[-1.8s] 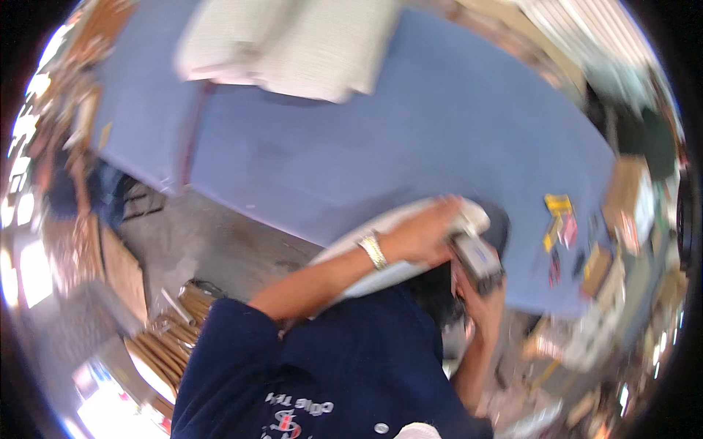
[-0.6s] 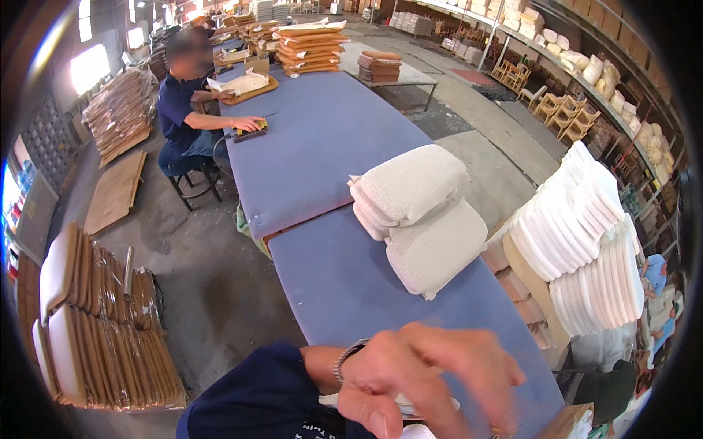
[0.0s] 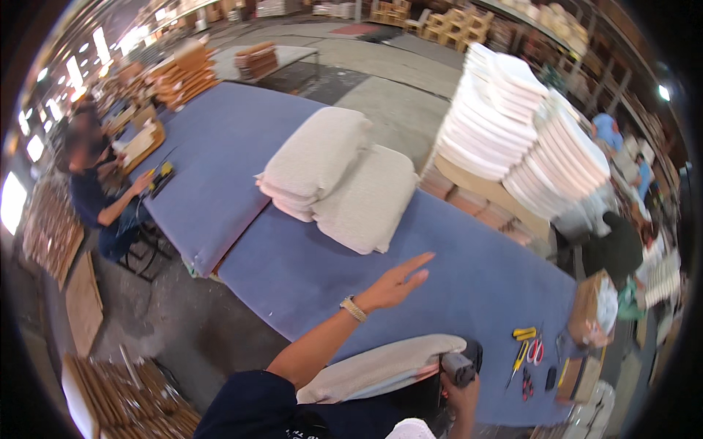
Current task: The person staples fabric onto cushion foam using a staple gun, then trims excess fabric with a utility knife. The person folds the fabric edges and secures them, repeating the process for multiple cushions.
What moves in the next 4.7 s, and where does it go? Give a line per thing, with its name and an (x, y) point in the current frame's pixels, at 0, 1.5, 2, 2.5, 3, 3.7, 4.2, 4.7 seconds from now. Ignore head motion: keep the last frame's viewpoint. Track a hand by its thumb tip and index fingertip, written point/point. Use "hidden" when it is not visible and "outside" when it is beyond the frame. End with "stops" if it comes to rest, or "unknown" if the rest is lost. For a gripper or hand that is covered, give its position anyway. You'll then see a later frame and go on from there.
silver pneumatic staple gun: (457, 369) (456, 375) (456, 377) (454, 380) (455, 384) (449, 355) (444, 339) (444, 341)
cream fabric-covered cushion: (379, 369) (408, 360) (404, 363) (403, 364) (402, 365) (389, 355) (362, 359) (365, 358)
left hand: (426, 276)/(430, 260) (426, 367)/(428, 335) (425, 370)/(429, 338) (423, 372)/(428, 340) (426, 375)/(430, 344) (400, 362)/(404, 338) (410, 322)/(406, 319) (419, 335)/(415, 319)
right hand: (444, 376)/(456, 364) (444, 380)/(453, 362) (444, 382)/(453, 365) (441, 383)/(451, 366) (441, 389)/(450, 373) (432, 365)/(439, 354) (427, 347)/(437, 335) (425, 344)/(433, 331)

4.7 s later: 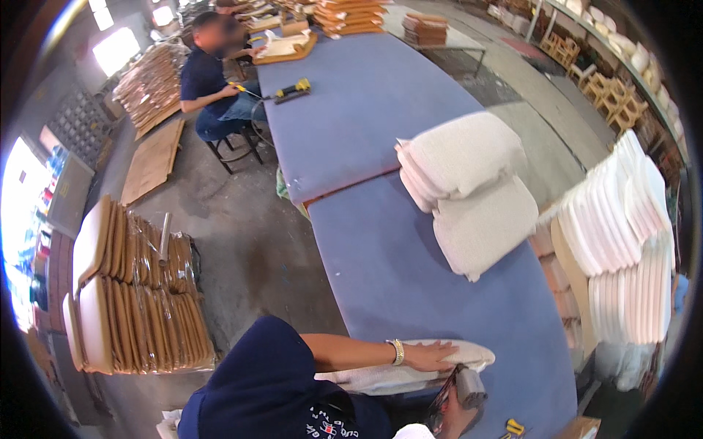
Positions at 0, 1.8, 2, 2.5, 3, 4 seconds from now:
silver pneumatic staple gun: (468, 387) (451, 399) (449, 400) (444, 401) (446, 401) (447, 394)
left hand: (452, 368)/(456, 350) (426, 376)/(447, 346) (426, 377)/(446, 345) (420, 374)/(445, 343) (421, 381)/(453, 350) (421, 381)/(433, 348)
right hand: (453, 380)/(465, 373) (435, 397)/(451, 383) (434, 399)/(449, 385) (429, 400)/(446, 385) (429, 401)/(444, 393) (430, 394)/(441, 388)

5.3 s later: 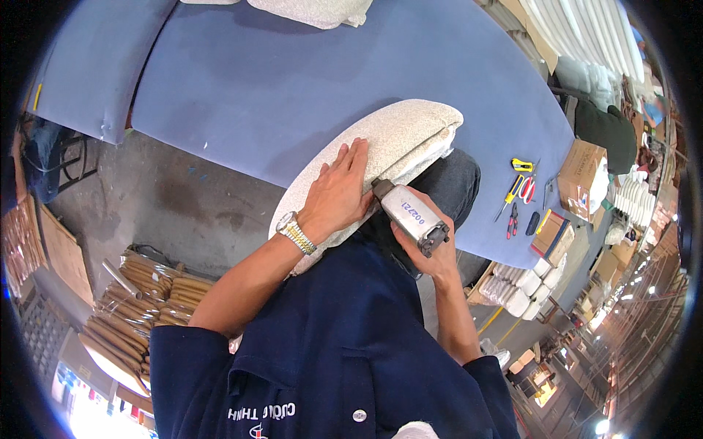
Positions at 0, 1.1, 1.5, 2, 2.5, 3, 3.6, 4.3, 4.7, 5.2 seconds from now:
silver pneumatic staple gun: (412, 216) (403, 214) (449, 191) (448, 190) (438, 204) (436, 206) (428, 212) (422, 174) (419, 176) (424, 193)
cream fabric-covered cushion: (366, 170) (370, 168) (400, 167) (401, 160) (403, 157) (404, 157) (400, 153) (390, 149) (397, 148) (397, 157)
left hand: (365, 196)/(361, 141) (367, 194)/(374, 136) (410, 164)/(418, 127) (400, 186)/(388, 133) (392, 188)/(382, 137) (389, 189)/(383, 136) (382, 193)/(382, 140) (387, 153)/(385, 122) (392, 178)/(384, 134) (381, 188)/(379, 141)
right hand: (394, 227)/(401, 191) (392, 220)/(403, 185) (427, 197)/(441, 171) (427, 196)/(439, 167) (421, 211)/(431, 178) (419, 218)/(428, 182) (416, 226)/(424, 188) (406, 196)/(408, 173) (405, 196)/(411, 172) (408, 204)/(413, 180)

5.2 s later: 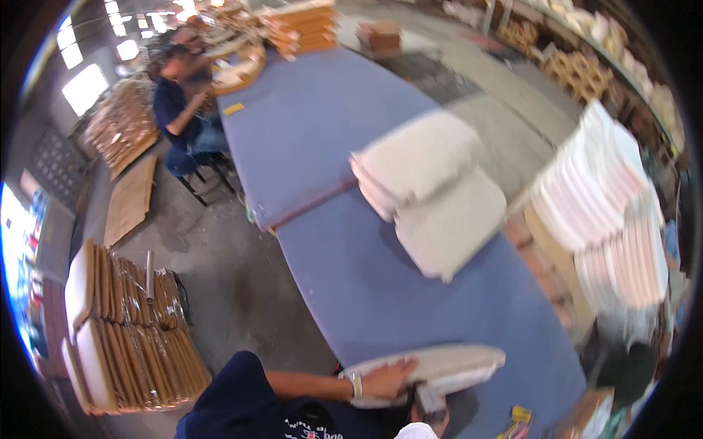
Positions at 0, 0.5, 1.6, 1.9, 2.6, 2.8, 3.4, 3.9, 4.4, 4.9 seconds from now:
silver pneumatic staple gun: (428, 401) (416, 410) (413, 415) (415, 411) (409, 416) (410, 415) (451, 423) (460, 438) (465, 422) outside
cream fabric-covered cushion: (423, 374) (425, 374) (423, 377) (420, 378) (422, 378) (421, 377) (423, 377) (431, 383) (420, 389) (420, 389)
left hand: (401, 390)/(417, 360) (396, 388)/(411, 356) (391, 396)/(416, 360) (387, 401)/(410, 360) (385, 396)/(405, 361) (385, 399)/(405, 363) (407, 411)/(427, 378) (427, 417)/(421, 405) (427, 405)/(425, 397) (434, 427)/(430, 423)
right hand: (413, 404)/(425, 390) (406, 410)/(423, 393) (399, 418)/(417, 396) (402, 412)/(418, 392) (397, 417)/(413, 397) (396, 416)/(412, 397) (432, 419)/(441, 410) outside/(482, 433) outside outside/(500, 436)

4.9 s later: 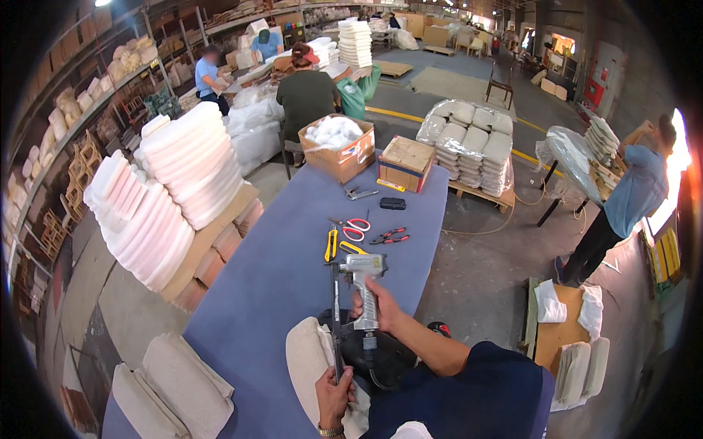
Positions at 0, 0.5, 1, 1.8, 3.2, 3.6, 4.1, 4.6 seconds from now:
silver pneumatic staple gun: (357, 294) (476, 312) (492, 284) (456, 244) (458, 229) (458, 226) (460, 214) (458, 213)
wooden box lid: (408, 154) (408, 154) (408, 154) (408, 154) (402, 149) (388, 165) (376, 164) (382, 151)
left hand: (350, 369)/(351, 371) (415, 367)/(413, 364) (468, 332)/(463, 344) (463, 272)/(453, 278) (483, 244)/(482, 253) (483, 241)/(480, 248) (482, 233)/(476, 238) (481, 232)/(477, 237)
right hand: (369, 277)/(347, 281) (495, 302)/(466, 290) (513, 266)/(487, 267) (489, 233)/(482, 232) (419, 148)/(416, 147) (387, 186)/(378, 184) (389, 191)/(382, 191) (396, 182)/(388, 183)

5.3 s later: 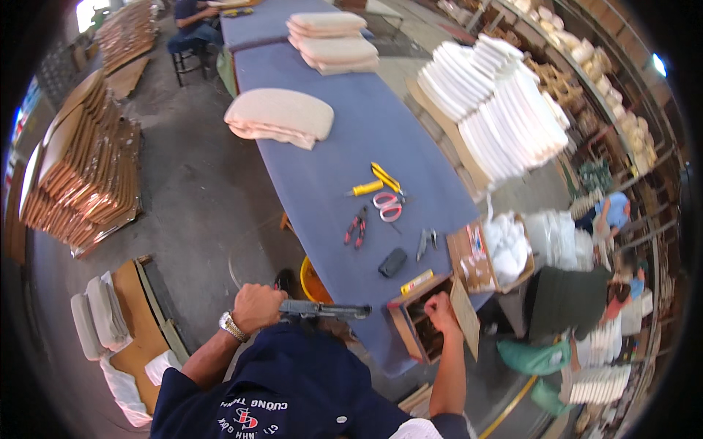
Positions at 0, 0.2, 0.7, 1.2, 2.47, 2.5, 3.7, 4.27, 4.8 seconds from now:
silver pneumatic staple gun: (324, 312) (321, 312) (320, 311) (320, 310) (321, 299) (323, 301) (252, 203) (273, 140) (357, 175)
wooden box lid: (466, 316) (470, 315) (438, 317) (438, 317) (438, 317) (438, 317) (438, 317) hidden hidden
strip of staples: hidden (419, 311) (407, 256) (389, 234) (389, 234) (389, 234) (389, 234) hidden hidden
strip of staples: hidden (421, 308) (410, 245) (410, 225) (413, 246) (413, 246) (413, 246) (413, 246) hidden
left hand: (275, 310)/(279, 304) (269, 312)/(275, 306) (269, 310)/(272, 304) (271, 316)/(272, 309) (284, 310)/(273, 302) (286, 310)/(275, 301) (227, 216)/(225, 185) (243, 159)/(248, 119) (237, 117)/(231, 118)
right hand: (425, 308)/(428, 308) (431, 308)/(434, 307) (418, 247)/(420, 243) (421, 234)/(420, 233) (367, 297)/(359, 301) (359, 301)/(351, 305) (276, 205)/(259, 197) (283, 157)/(277, 148) (348, 182)/(363, 179)

